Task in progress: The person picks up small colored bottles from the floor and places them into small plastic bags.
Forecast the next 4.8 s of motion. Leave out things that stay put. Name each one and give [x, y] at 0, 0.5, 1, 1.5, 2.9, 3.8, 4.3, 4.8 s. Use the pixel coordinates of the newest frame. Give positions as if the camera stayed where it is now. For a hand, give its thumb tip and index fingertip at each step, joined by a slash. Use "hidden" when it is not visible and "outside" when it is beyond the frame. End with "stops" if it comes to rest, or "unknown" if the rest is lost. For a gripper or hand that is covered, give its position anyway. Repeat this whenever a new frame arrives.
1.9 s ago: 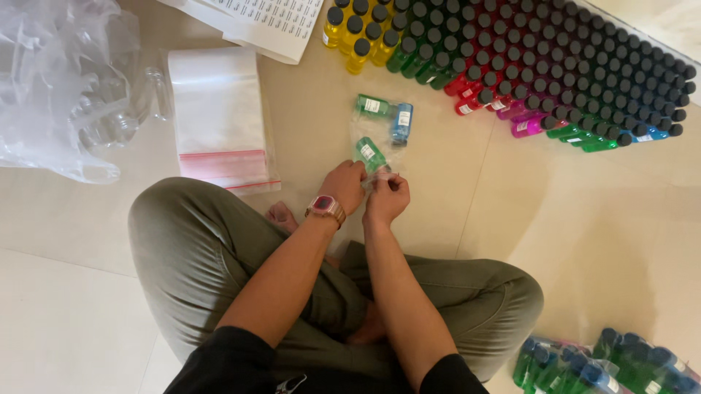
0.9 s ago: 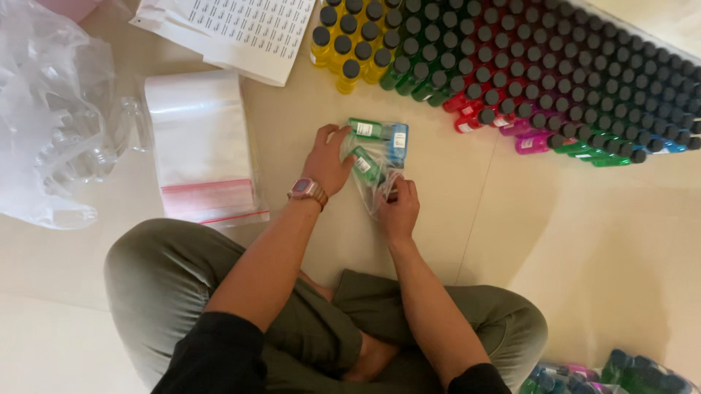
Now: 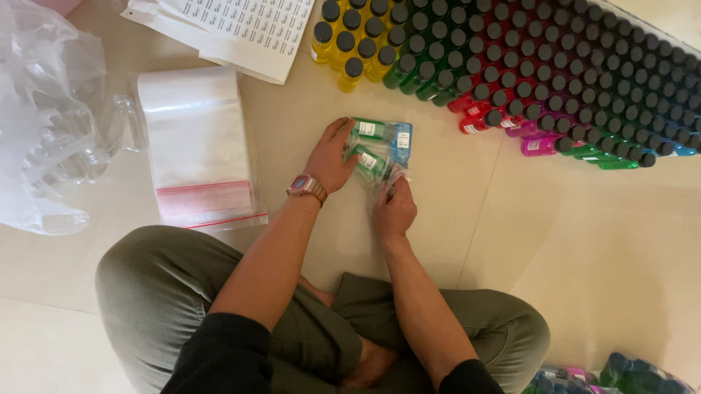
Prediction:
clear zip bag with bottles: [380, 162] [380, 161] [380, 160] [380, 157] [395, 154] [396, 150] stops
small green bottle: [371, 163] [369, 161] [370, 159] [371, 152] [386, 139] [395, 137] stops
left hand: [357, 156]/[354, 121] [356, 157]/[353, 121] [355, 156]/[353, 119] [355, 157]/[351, 118] [375, 143]/[390, 107] [391, 145]/[399, 102] [395, 143]/[406, 103] [390, 140]/[389, 103]
right hand: [386, 183]/[393, 177] [385, 186]/[393, 182] [388, 184]/[395, 173] [376, 188]/[392, 165] [373, 188]/[388, 172] [368, 189]/[396, 161] [371, 188]/[395, 162] [367, 185]/[389, 155]

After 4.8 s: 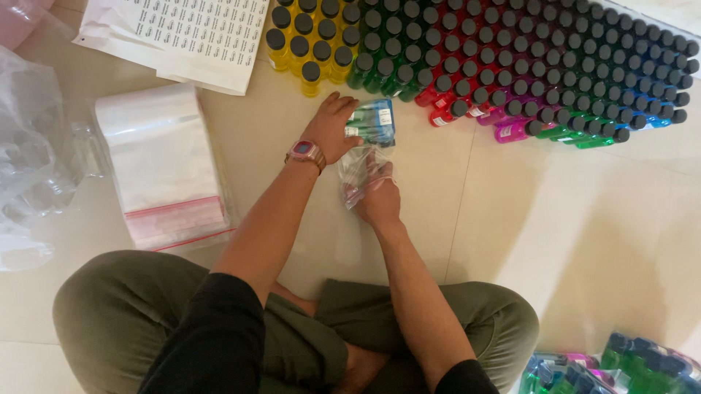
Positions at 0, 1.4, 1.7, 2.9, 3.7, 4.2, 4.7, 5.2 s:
clear zip bag with bottles: [367, 148] [365, 153] [366, 159] [365, 159] stops
small pink bottle: [516, 130] [516, 130] [516, 130] [516, 130] [516, 130] [512, 133] [455, 177] [465, 174]
left hand: [362, 140]/[357, 103] [340, 141]/[354, 105] [370, 176]/[384, 142] [381, 159]/[388, 116] [380, 231]/[375, 213] [380, 245]/[376, 237] [384, 248]/[383, 246] [377, 232]/[376, 227]
right hand: [343, 188]/[363, 156] [351, 221]/[363, 208] [386, 197]/[400, 188] [376, 214]/[379, 214] [524, 135]/[543, 128] [521, 136]/[532, 121] [460, 178]/[466, 164] [374, 108]/[378, 91]

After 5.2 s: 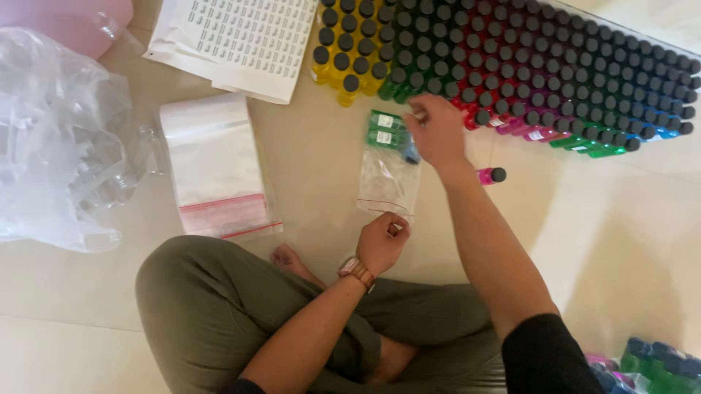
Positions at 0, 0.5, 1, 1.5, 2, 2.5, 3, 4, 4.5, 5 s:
clear zip bag with bottles: [391, 165] [391, 165] [391, 165] [397, 157] [404, 163] [398, 166] [397, 170] [384, 179] stops
small green bottle: [387, 138] [387, 138] [387, 138] [387, 138] [387, 138] [387, 138] [385, 155] [367, 183] [370, 180] [367, 185]
small yellow bottle: [348, 91] [366, 112] [383, 231] [386, 183] [400, 213] [401, 230] [395, 192] [390, 195] [397, 194] [384, 190]
left hand: [405, 230]/[404, 226] [377, 191]/[384, 187] [384, 235]/[389, 235] [388, 191]/[383, 191] [418, 213]/[406, 199] [377, 214]/[370, 182] [383, 224]/[370, 221] [356, 213]/[351, 191] [359, 198]/[355, 150] [350, 211]/[362, 150]
right hand: [406, 116]/[410, 101] [371, 118]/[372, 102] [409, 229]/[418, 198] [412, 204]/[413, 201] [412, 219]/[417, 185] [412, 229]/[421, 225] [403, 201]/[414, 205] [398, 200]/[412, 188] [402, 206]/[417, 184] [396, 213]/[408, 172]

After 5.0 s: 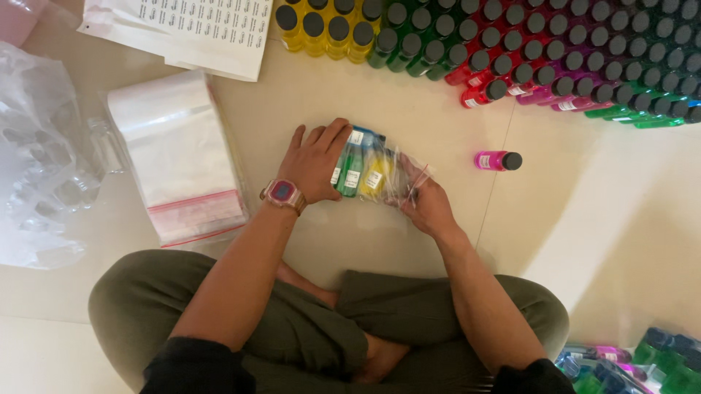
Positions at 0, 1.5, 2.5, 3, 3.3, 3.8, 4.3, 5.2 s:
clear zip bag with bottles: [375, 166] [375, 171] [373, 177] [370, 170] [372, 168] [370, 163] [375, 151] [370, 154]
small green bottle: [353, 174] [353, 177] [347, 181] [347, 173] [350, 170] [348, 163] [357, 139] [366, 143]
small pink bottle: [497, 161] [497, 161] [497, 161] [497, 161] [497, 161] [497, 161] [497, 161] [419, 241]
small yellow bottle: [376, 175] [376, 182] [364, 181] [363, 176] [364, 175] [362, 170] [364, 156] [365, 155]
left hand: [336, 201]/[348, 130] [343, 205]/[352, 127] [341, 216]/[348, 132] [328, 200]/[346, 125] [316, 188]/[342, 128] [328, 172]/[340, 128] [342, 146]/[324, 132] [409, 228]/[416, 236]
right hand: [389, 202]/[404, 154] [380, 201]/[390, 157] [369, 207]/[382, 164] [382, 201]/[381, 187] [376, 204]/[373, 193] [383, 205]/[379, 192] [385, 221]/[378, 211] [421, 264]/[422, 242]

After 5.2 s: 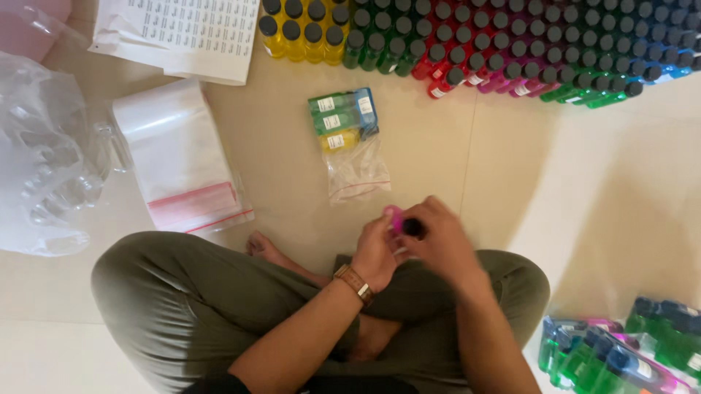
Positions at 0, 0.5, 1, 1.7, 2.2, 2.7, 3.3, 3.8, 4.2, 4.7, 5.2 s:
small pink bottle: [401, 222] [364, 187] [367, 167] [377, 168] [380, 168] stops
small red bottle: [445, 84] [445, 84] [445, 84] [445, 84] [445, 84] [445, 84] [445, 84] [445, 84] [445, 84] [440, 88] [435, 111]
left hand: [391, 209]/[398, 218] [374, 193]/[362, 192] [370, 184]/[361, 173] [377, 190]/[366, 179] [379, 192]/[369, 182] [385, 187]/[369, 194] [377, 193]/[366, 187] [376, 196]/[365, 190] [376, 192]/[367, 190] [388, 213]/[383, 200] [339, 210]/[319, 185]
right hand: [402, 237]/[401, 217] [380, 185]/[389, 168] [379, 193]/[380, 189] [378, 196]/[383, 196] [381, 200]/[386, 199] [383, 201]/[385, 199] [386, 203]/[386, 201] [387, 205]/[385, 203] [385, 206]/[386, 205] [444, 101]/[449, 82] [439, 115]/[449, 101]

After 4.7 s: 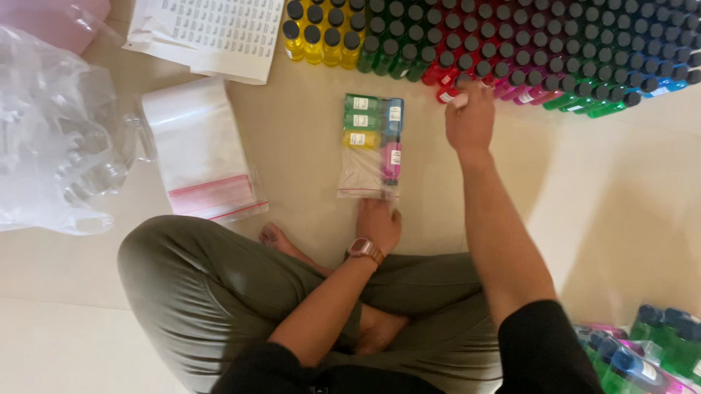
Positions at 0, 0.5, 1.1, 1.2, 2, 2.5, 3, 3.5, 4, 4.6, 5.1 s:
small red bottle: [450, 92] [445, 114] [369, 192] [371, 184] [362, 163] [361, 159] [363, 153] stops
left hand: [397, 211]/[392, 199] [350, 205]/[333, 180] [352, 182]/[348, 179] [354, 183]/[350, 181] [346, 175]/[347, 169] [350, 178]/[344, 150] [351, 176]/[344, 147] [352, 180]/[347, 177] [351, 186]/[350, 188] [349, 185]/[350, 185] [352, 191]/[346, 192]
right hand: [453, 104]/[458, 87] [449, 118]/[458, 106] [377, 202]/[383, 204] [377, 194]/[386, 197] [369, 178]/[375, 180] [352, 180]/[360, 173] [354, 178]/[357, 175] [350, 181]/[353, 185] [354, 187]/[358, 194] [356, 191]/[360, 192] [425, 184]/[426, 182]

